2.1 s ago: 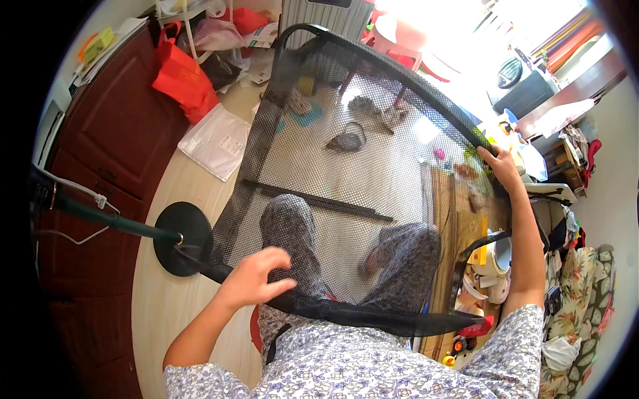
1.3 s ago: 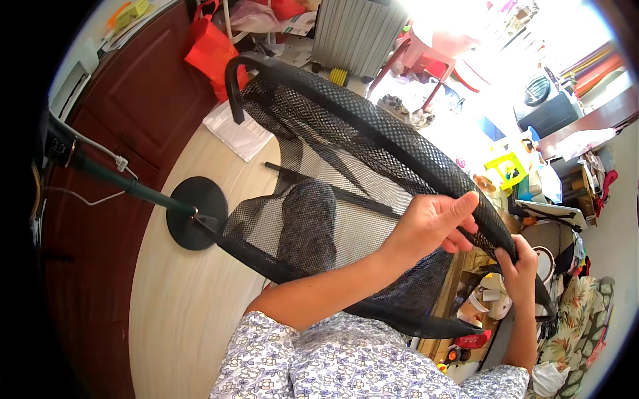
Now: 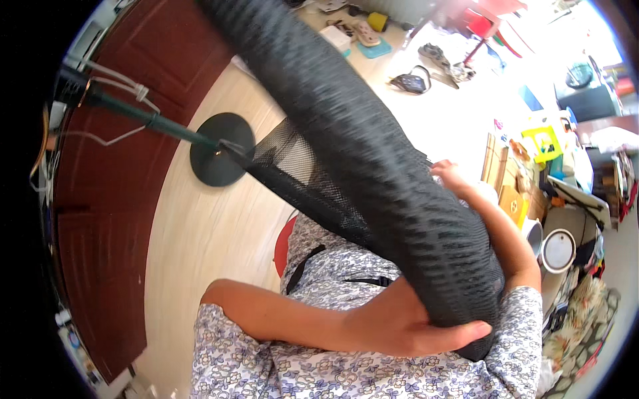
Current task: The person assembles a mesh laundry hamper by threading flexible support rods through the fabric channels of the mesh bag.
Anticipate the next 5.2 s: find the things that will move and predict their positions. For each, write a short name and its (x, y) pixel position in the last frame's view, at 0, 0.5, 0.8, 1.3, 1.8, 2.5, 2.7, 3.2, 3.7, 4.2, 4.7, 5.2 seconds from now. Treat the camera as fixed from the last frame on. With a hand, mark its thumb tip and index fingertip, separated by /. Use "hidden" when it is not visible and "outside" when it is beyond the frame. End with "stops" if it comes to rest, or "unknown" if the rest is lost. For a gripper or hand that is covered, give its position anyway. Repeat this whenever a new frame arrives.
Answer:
black mesh fabric on a tube frame: (364, 175) (385, 162) (385, 150) (434, 124) (433, 99) (411, 112) (409, 109) (402, 105) (389, 107) (392, 127) (394, 133) (378, 137)
left hand: (475, 336)/(479, 315) (486, 339)/(496, 310) (472, 339)/(480, 313) (401, 208)/(408, 204) (380, 215)/(382, 213) (362, 227)/(369, 234) (355, 227)/(363, 232) (352, 226)/(361, 230) (356, 226)/(363, 229) (309, 217)/(310, 228) (270, 13)/(266, 20) (246, 9)/(250, 19)
right hand: (434, 184)/(434, 174) (413, 221)/(415, 213) (432, 215)/(432, 207) (524, 109)/(536, 108) (524, 82)/(536, 89) (489, 81)/(497, 88) (489, 79)/(495, 92) (502, 73)/(504, 85) (481, 86)/(488, 86) (476, 100)/(482, 86) (471, 134)/(476, 115) (440, 195)/(445, 200)

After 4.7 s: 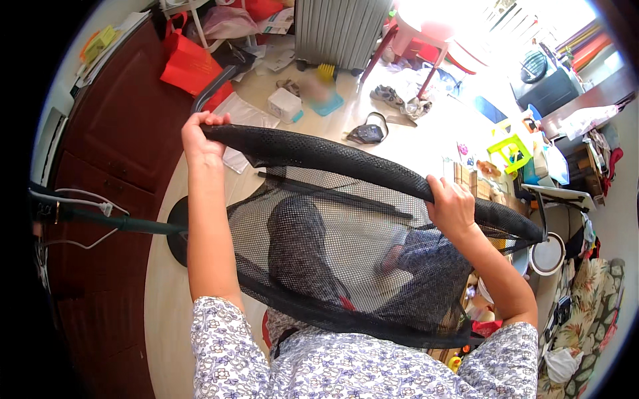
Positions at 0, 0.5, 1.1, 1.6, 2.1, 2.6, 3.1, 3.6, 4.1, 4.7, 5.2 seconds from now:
black mesh fabric on a tube frame: (344, 227) (309, 232) (267, 196) (311, 187) (337, 177) (353, 172) (354, 209) (349, 208) (349, 202) (343, 207) (334, 218)
black metal bar: (329, 191) (329, 191) (329, 191) (329, 191) (329, 191) (329, 191) (329, 191) (329, 191) (329, 191) (328, 200) (320, 207)
black metal bar: (344, 199) (344, 199) (344, 199) (344, 199) (344, 199) (344, 199) (344, 199) (344, 199) (344, 199) (344, 207) (326, 215)
left hand: (206, 109)/(203, 118) (178, 116)/(185, 126) (243, 95)/(253, 87) (274, 115)/(278, 115) (282, 122)/(288, 124) (291, 152)/(293, 155) (291, 202)/(292, 207) (269, 184)/(269, 196) (290, 186)/(286, 177) (298, 196)/(297, 187) (296, 219)/(292, 199)
right hand: (428, 200)/(430, 180) (403, 269)/(410, 268) (412, 230)/(403, 232) (439, 177)/(441, 194) (424, 169)/(439, 170) (423, 161)/(431, 165) (393, 181)/(404, 186) (377, 177)/(391, 180) (385, 174)/(395, 172) (378, 179)/(386, 179) (368, 190)/(375, 189)

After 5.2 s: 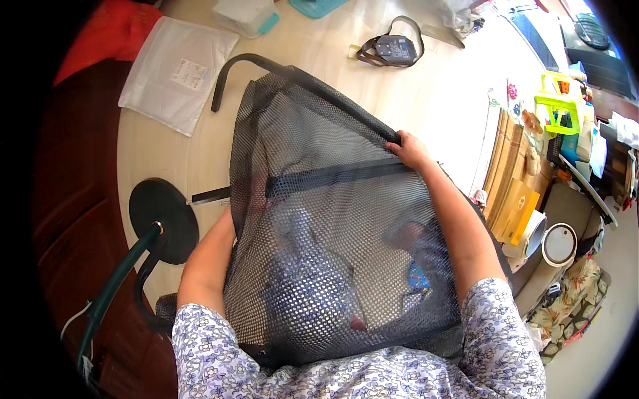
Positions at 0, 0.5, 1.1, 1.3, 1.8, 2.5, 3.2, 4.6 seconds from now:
black mesh fabric on a tube frame: (339, 224) (322, 242) (327, 244) (326, 245) (338, 254) (333, 254) (358, 262) (358, 262)
black metal bar: (315, 175) (259, 180) (159, 123) (115, 102) (85, 88) hidden (248, 48) (379, 100)
black metal bar: (324, 181) (270, 187) (169, 139) (130, 117) (95, 111) hidden (311, 95) (484, 164)
left hand: (281, 201)/(272, 163) (210, 188)/(210, 187) (92, 145)/(99, 128) unknown
right hand: (388, 145)/(398, 141) (373, 159)/(383, 153) (376, 166)/(385, 161) (373, 167)/(382, 162) (371, 167)/(380, 162) (354, 169)/(364, 158) (344, 95)/(321, 102) (557, 193)/(545, 187)

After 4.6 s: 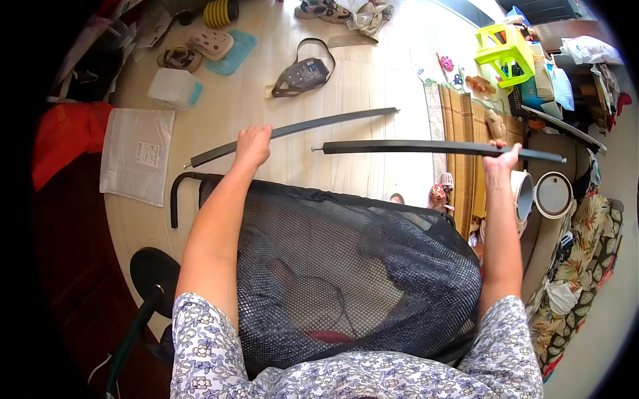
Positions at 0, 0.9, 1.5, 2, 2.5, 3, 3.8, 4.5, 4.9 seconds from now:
black metal bar: (295, 128) (312, 142) (310, 142) (295, 149) (295, 149) hidden hidden hidden hidden
black metal bar: (439, 147) (412, 152) (407, 151) (413, 111) (406, 189) (403, 208) (403, 190) (403, 197) (419, 198)
small silver bolt: (316, 149) (289, 153) (280, 165) (250, 115) (183, 195) (218, 227) (241, 198) (214, 225) (212, 227)
left hand: (261, 140)/(265, 136) (280, 150)/(280, 152) (275, 154)/(276, 150) (236, 75)/(255, 89) (159, 248)/(155, 219) (176, 262)/(202, 282) (198, 253)/(216, 249) (187, 231)/(214, 260) (191, 236)/(207, 230)
right hand: (520, 145)/(504, 145) (506, 147)/(490, 147) (500, 136)/(484, 137) (529, 127)/(516, 126) (518, 170)/(508, 174) (522, 165)/(509, 171) (526, 159)/(515, 166) (533, 158)/(517, 160) (536, 161)/(520, 163)

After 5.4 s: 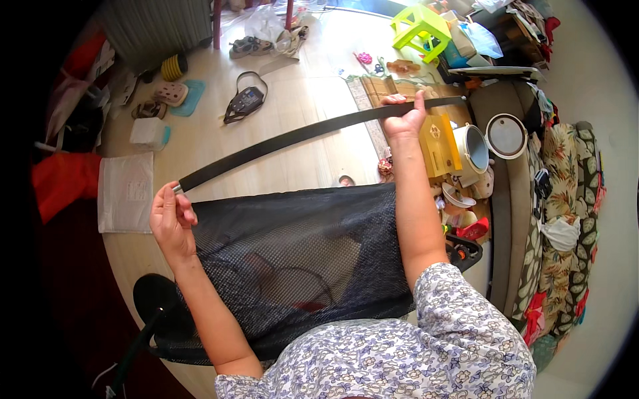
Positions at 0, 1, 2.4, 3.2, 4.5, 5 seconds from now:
black metal bar: (319, 128) (327, 131) (299, 140) (298, 140) (295, 118) (318, 131)
small silver bolt: (177, 189) hidden (197, 187) (194, 190) (157, 201) hidden
left hand: (165, 188)/(175, 185) (166, 186)/(175, 189) (174, 186)/(171, 188) (172, 186)/(174, 183) (144, 198)/(155, 197) (181, 196)/(188, 198)
right hand: (423, 90)/(409, 100) (426, 91)/(410, 96) (424, 89)/(414, 99) (424, 87)/(412, 97) (393, 80)/(383, 77) (403, 84)/(395, 94)

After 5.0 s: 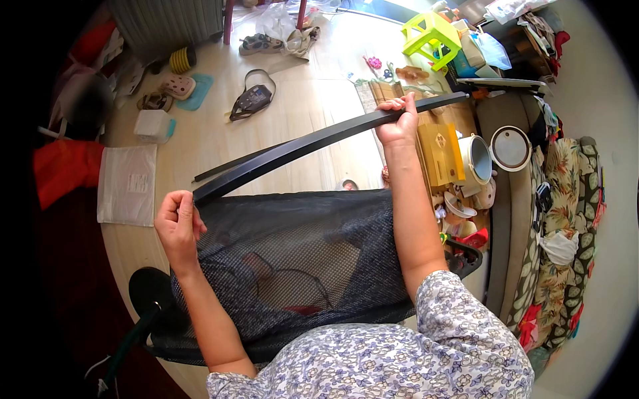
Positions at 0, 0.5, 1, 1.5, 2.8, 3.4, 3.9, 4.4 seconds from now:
black mesh fabric on a tube frame: (300, 267) (300, 267) (300, 267) (300, 267) (300, 267) (300, 267) (300, 267) (271, 255)
black metal bar: (329, 136) (338, 136) (340, 143) (339, 185) (307, 165) (309, 149) (236, 165) (228, 217)
small silver bolt: hidden hidden hidden (236, 319) (205, 312) hidden hidden hidden
left hand: (186, 193)/(193, 196) (236, 211)/(230, 205) (219, 264)/(214, 264) (229, 305)/(233, 311) (231, 310)/(225, 310) (212, 295)/(203, 300) (160, 384)/(160, 372) (160, 345)/(157, 339)
right hand: (415, 93)/(407, 102) (378, 90)/(370, 110) (383, 88)/(377, 102) (421, 85)/(405, 89) (398, 85)/(389, 95) (379, 95)/(371, 106) (303, 96)/(293, 111) (243, 105)/(239, 125)

